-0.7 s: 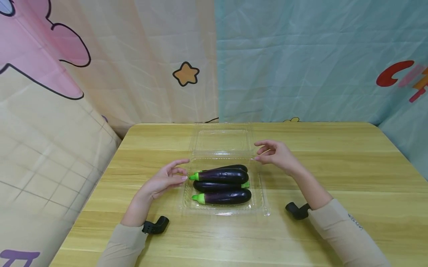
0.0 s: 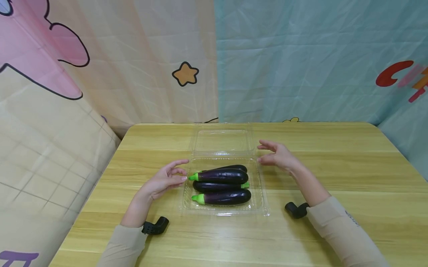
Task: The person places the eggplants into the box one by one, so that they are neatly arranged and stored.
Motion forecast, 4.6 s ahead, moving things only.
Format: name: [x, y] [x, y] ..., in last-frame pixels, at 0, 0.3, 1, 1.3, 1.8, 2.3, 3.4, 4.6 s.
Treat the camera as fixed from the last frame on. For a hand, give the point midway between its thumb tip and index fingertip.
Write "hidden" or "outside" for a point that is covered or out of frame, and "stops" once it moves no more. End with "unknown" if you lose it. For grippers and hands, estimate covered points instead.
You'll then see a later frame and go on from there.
clear plastic clamshell box with hinged lid: [223, 142] [223, 141] [223, 139] [223, 137] [223, 129] [223, 126] [222, 135] [222, 165]
right hand: [258, 151] [258, 152] [257, 151] [257, 151] [256, 149] [256, 152] [256, 156] [260, 162]

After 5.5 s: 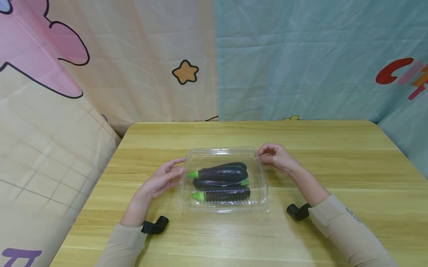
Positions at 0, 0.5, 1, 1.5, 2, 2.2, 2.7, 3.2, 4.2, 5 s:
left hand: [182, 166] [182, 165] [183, 165] [183, 166] [183, 166] [183, 166] [183, 166] [183, 165] [182, 169] [181, 184]
right hand: [258, 158] [256, 157] [256, 157] [259, 161] [262, 171] [263, 173] [262, 179] [262, 182] stops

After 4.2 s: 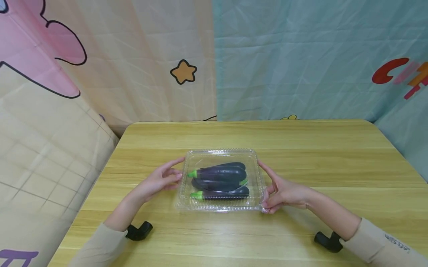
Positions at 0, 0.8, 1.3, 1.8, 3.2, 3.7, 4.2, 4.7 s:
left hand: [180, 168] [179, 184] stops

